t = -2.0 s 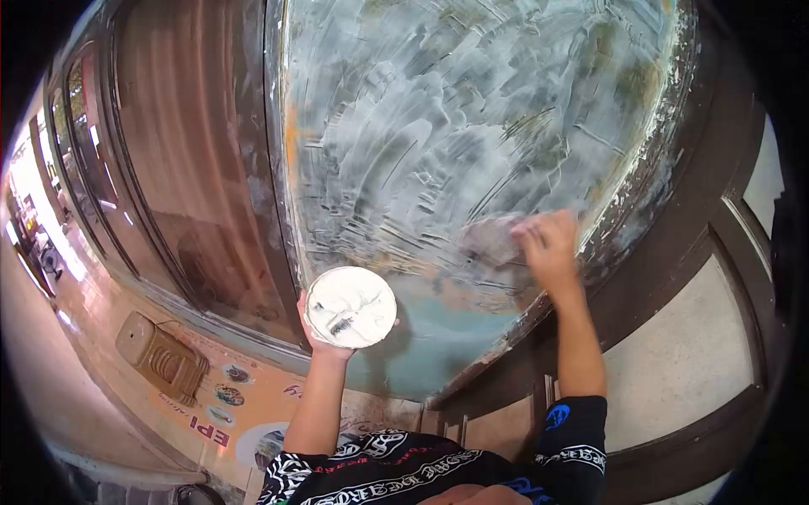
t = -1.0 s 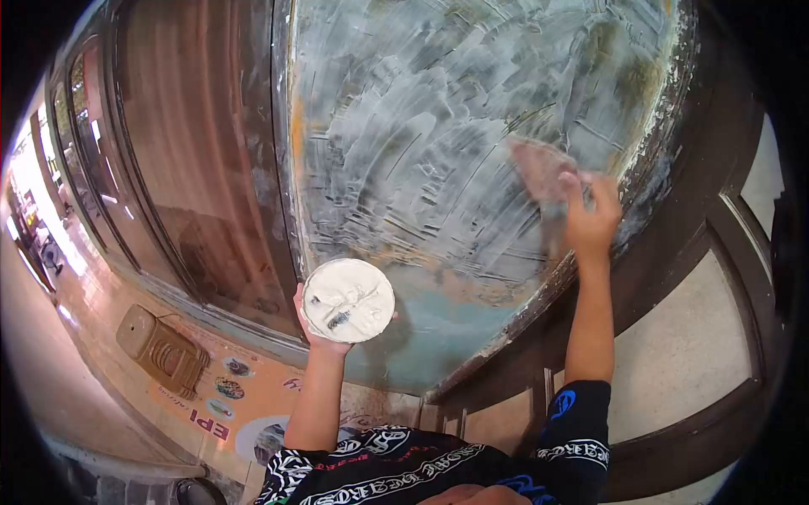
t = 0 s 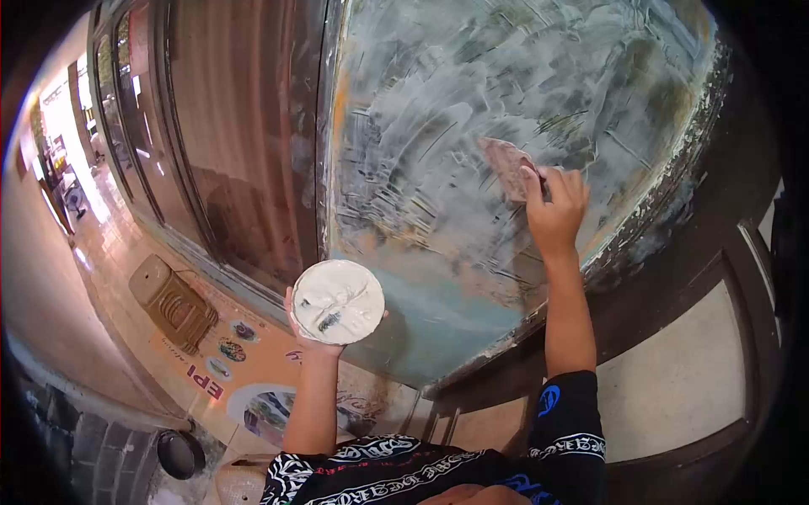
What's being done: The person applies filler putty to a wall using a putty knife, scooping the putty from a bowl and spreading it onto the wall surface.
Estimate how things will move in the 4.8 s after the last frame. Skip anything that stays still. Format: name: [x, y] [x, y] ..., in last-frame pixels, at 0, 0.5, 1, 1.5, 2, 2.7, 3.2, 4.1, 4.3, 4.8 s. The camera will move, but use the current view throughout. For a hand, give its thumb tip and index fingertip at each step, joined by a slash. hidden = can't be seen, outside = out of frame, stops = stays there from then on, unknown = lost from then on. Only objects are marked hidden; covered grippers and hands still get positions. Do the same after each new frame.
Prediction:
round tub of white putty: [338, 302] [313, 309] [310, 291] [310, 285] [325, 281] [337, 276] [353, 272] [355, 272] [346, 272] [340, 276]
flat putty scraper: [512, 168] [472, 192] [441, 207] [448, 212] [441, 203] [571, 137] [583, 140] [542, 160] [618, 134] [583, 138]
left hand: [286, 290]/[326, 266] [266, 304]/[301, 277] [262, 282]/[299, 258] [263, 273]/[302, 251] [279, 267]/[317, 247] [289, 259]/[331, 240] [302, 254]/[347, 234] [305, 252]/[349, 232] [297, 255]/[341, 233] [290, 261]/[332, 240]
right hand: [517, 178]/[529, 184] [482, 196]/[492, 200] [455, 201]/[464, 202] [467, 208]/[472, 210] [460, 201]/[468, 198] [594, 128]/[598, 128] [604, 132]/[609, 135] [562, 149]/[568, 150] [632, 139]/[633, 142] [606, 135]/[611, 139]

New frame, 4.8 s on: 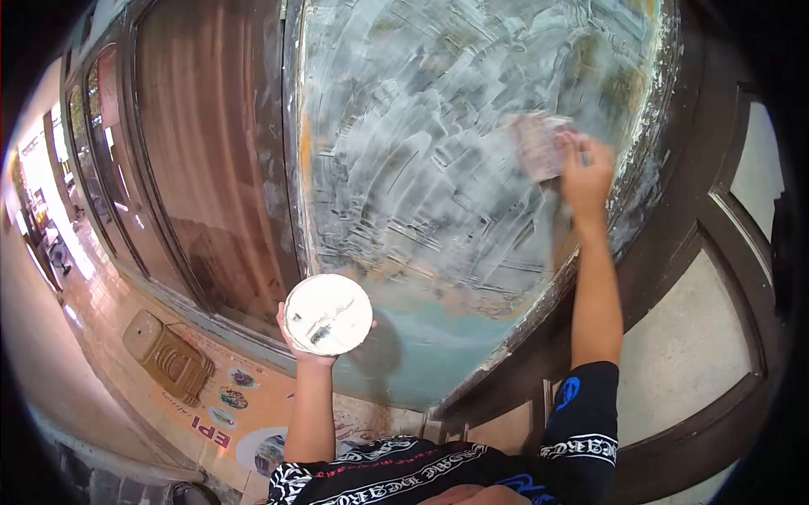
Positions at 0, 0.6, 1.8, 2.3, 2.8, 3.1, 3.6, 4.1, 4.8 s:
flat putty scraper: [541, 145] [584, 130] [524, 152] [412, 233] [447, 229] [571, 124] [518, 134] [465, 188] [556, 148]
left hand: [278, 305]/[315, 280] [272, 307]/[311, 280] [271, 313]/[308, 286] [265, 313]/[303, 286] [264, 311]/[302, 282] [264, 313]/[299, 285] [274, 310]/[311, 283] [274, 303]/[314, 277] [268, 310]/[306, 282]
right hand: [563, 138]/[569, 140] [597, 136]/[601, 136] [543, 146]/[549, 147] [430, 227]/[440, 222] [466, 217]/[474, 211] [595, 119]/[597, 124] [539, 124]/[544, 125] [483, 179]/[492, 175] [577, 137]/[582, 136]

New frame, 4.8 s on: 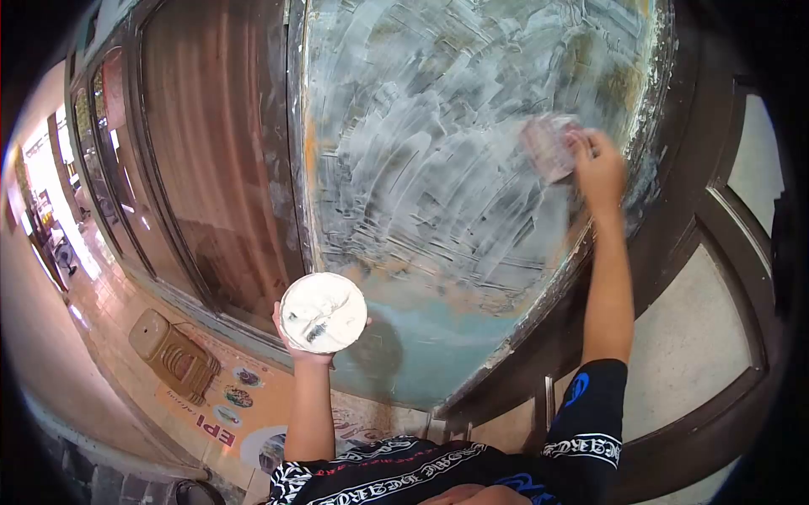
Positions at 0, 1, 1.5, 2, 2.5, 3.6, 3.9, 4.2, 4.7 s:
round tub of white putty: [324, 312] [330, 319] [333, 318] [342, 325] [351, 332] [395, 423] [380, 418] [372, 409] [319, 364]
flat putty scraper: [552, 145] [528, 126] [487, 156] [471, 209] [527, 232] [407, 353] [401, 373] [395, 353] [383, 330]
right hand: [572, 134]/[578, 133] [549, 110]/[554, 112] [504, 139]/[515, 136] [490, 195]/[496, 190] [552, 228]/[543, 219] [424, 341]/[420, 345] [421, 353]/[412, 344] [409, 344]/[404, 337] [402, 324]/[394, 316]

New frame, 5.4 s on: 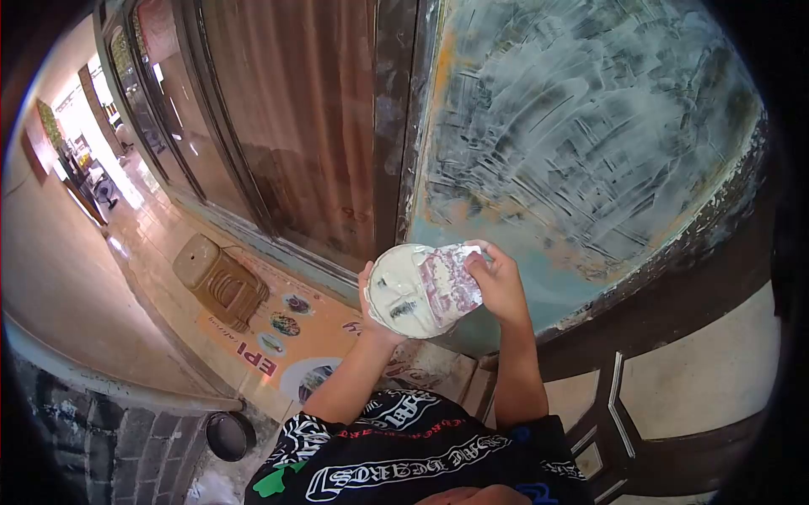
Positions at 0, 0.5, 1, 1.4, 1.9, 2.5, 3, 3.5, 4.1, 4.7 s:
round tub of white putty: [411, 292] [406, 286] [408, 283] [411, 285] [417, 289] [421, 292] [414, 281] [395, 269] [392, 263] [383, 260]
flat putty scraper: [451, 282] [442, 277] [443, 274] [447, 279] [452, 282] [456, 289] [459, 258] [466, 123] [452, 132] [413, 216]
left hand: [367, 262]/[418, 248] [363, 259]/[411, 246] [364, 253]/[415, 242] [369, 255]/[421, 245] [377, 258]/[427, 250] [379, 261]/[427, 251] [372, 252]/[421, 238] [346, 255]/[391, 233] [345, 248]/[387, 227] [337, 247]/[379, 224]
right hand: [467, 259]/[464, 244] [457, 257]/[454, 243] [460, 252]/[457, 239] [464, 259]/[461, 245] [470, 263]/[468, 249] [476, 268]/[472, 256] [483, 232]/[477, 223] [473, 114]/[480, 110] [462, 120]/[471, 117] [423, 189]/[435, 201]

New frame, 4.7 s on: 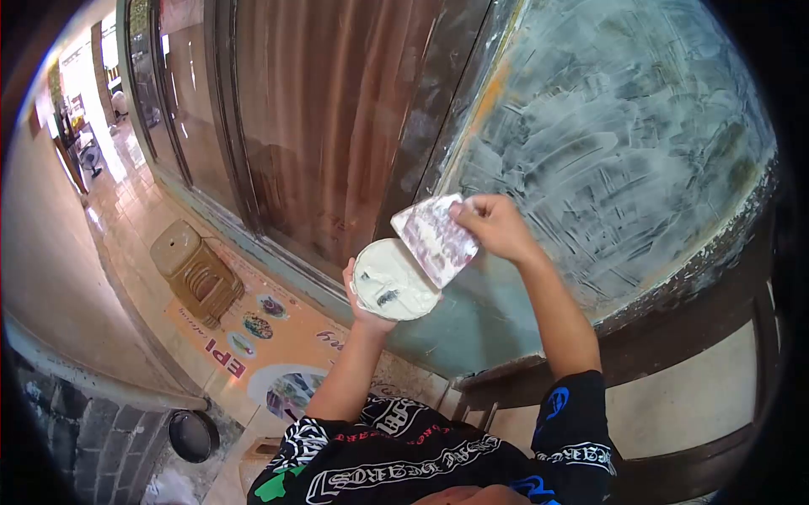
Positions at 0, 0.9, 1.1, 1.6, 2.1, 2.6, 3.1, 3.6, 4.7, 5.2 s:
flat putty scraper: [436, 239] [426, 270] [434, 267] [485, 188] [502, 155] [479, 177] [487, 173] [505, 162] [556, 156] [563, 163]
left hand: [349, 260]/[397, 241] [353, 265]/[405, 249] [353, 266]/[402, 249] [357, 267]/[400, 251] [354, 264]/[399, 250] [355, 261]/[402, 247] [349, 259]/[399, 245] [346, 258]/[394, 244] [340, 265]/[383, 250] [354, 266]/[395, 249]
right hand: [452, 214]/[460, 226] [433, 246]/[437, 258] [440, 243]/[445, 255] [498, 174]/[506, 178] [516, 148]/[523, 150] [498, 162]/[504, 159] [503, 160]/[512, 159] [517, 152]/[525, 154] [574, 159]/[579, 160] [578, 163]/[585, 166]

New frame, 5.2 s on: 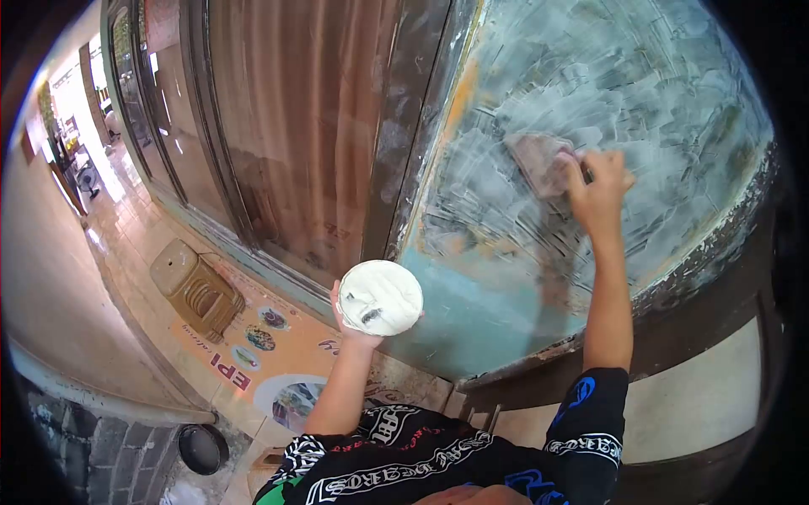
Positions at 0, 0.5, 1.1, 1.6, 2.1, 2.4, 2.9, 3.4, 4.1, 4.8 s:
round tub of white putty: [380, 298] [400, 302] [417, 315] [408, 303] [390, 278] [375, 273] [369, 275] [358, 274] [358, 278] [353, 283]
flat putty scraper: [541, 164] [516, 201] [442, 308] [432, 296] [445, 217] [439, 210] [455, 177] [458, 169] [462, 185] [454, 179]
left hand: [334, 284]/[374, 264] [353, 288]/[396, 268] [375, 296]/[415, 279] [365, 284]/[407, 267] [346, 259]/[394, 245] [331, 255]/[377, 239] [325, 258]/[364, 243] [313, 260]/[353, 240] [311, 263]/[353, 243] [307, 270]/[346, 248]
right hand: [557, 164]/[566, 165] [538, 190]/[543, 192] [451, 285]/[450, 293] [442, 271]/[439, 282] [457, 209]/[464, 214] [457, 201]/[464, 204] [468, 171]/[477, 174] [472, 161]/[481, 164] [473, 174]/[482, 176] [470, 169]/[478, 168]

